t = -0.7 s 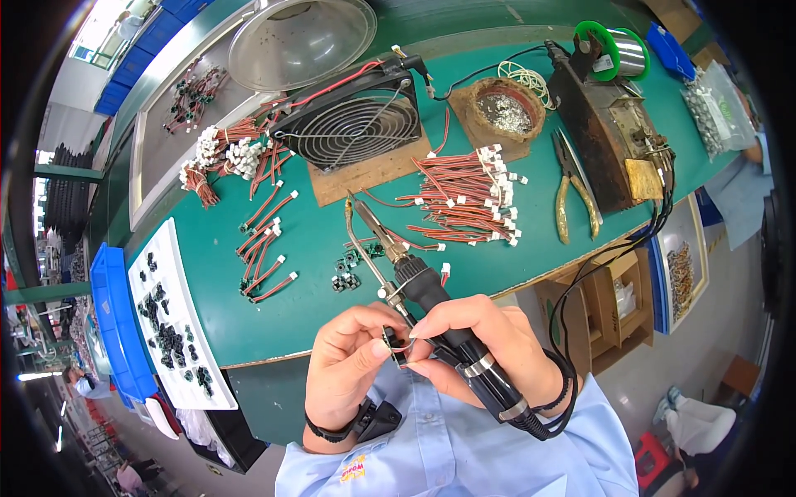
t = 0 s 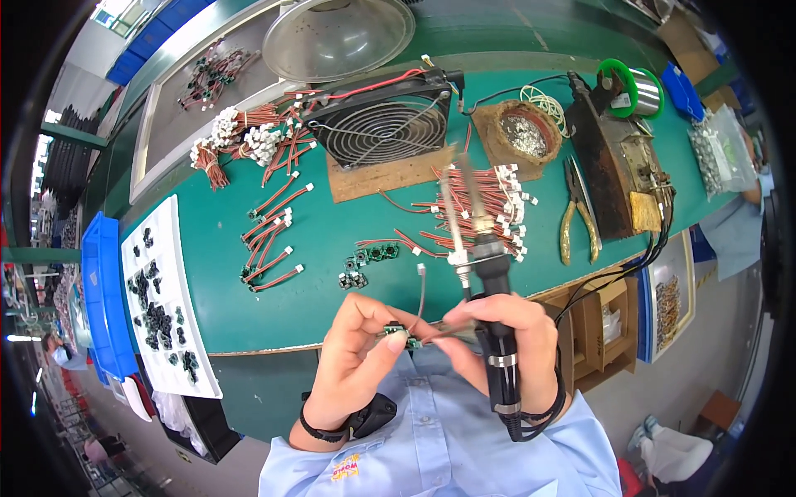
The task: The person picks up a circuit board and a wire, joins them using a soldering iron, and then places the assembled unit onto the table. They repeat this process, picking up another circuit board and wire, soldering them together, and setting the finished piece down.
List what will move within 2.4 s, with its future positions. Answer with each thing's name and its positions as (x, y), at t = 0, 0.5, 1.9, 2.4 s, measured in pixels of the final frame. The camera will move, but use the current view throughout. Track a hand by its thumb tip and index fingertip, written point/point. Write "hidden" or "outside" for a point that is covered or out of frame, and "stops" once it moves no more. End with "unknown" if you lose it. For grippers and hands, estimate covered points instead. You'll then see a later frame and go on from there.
black soldering iron: (490, 292) (484, 368) (478, 373) hidden
small green circuit board: (399, 333) (361, 294) (369, 301) (367, 300)
red and black wire with white connector: (448, 331) (416, 273) stops
left hand: (404, 338)/(394, 323) (364, 294)/(352, 292) (369, 302)/(357, 300) (367, 299)/(355, 299)
right hand: (445, 342)/(471, 305) (468, 401)/(485, 365) (468, 401)/(470, 374) unknown

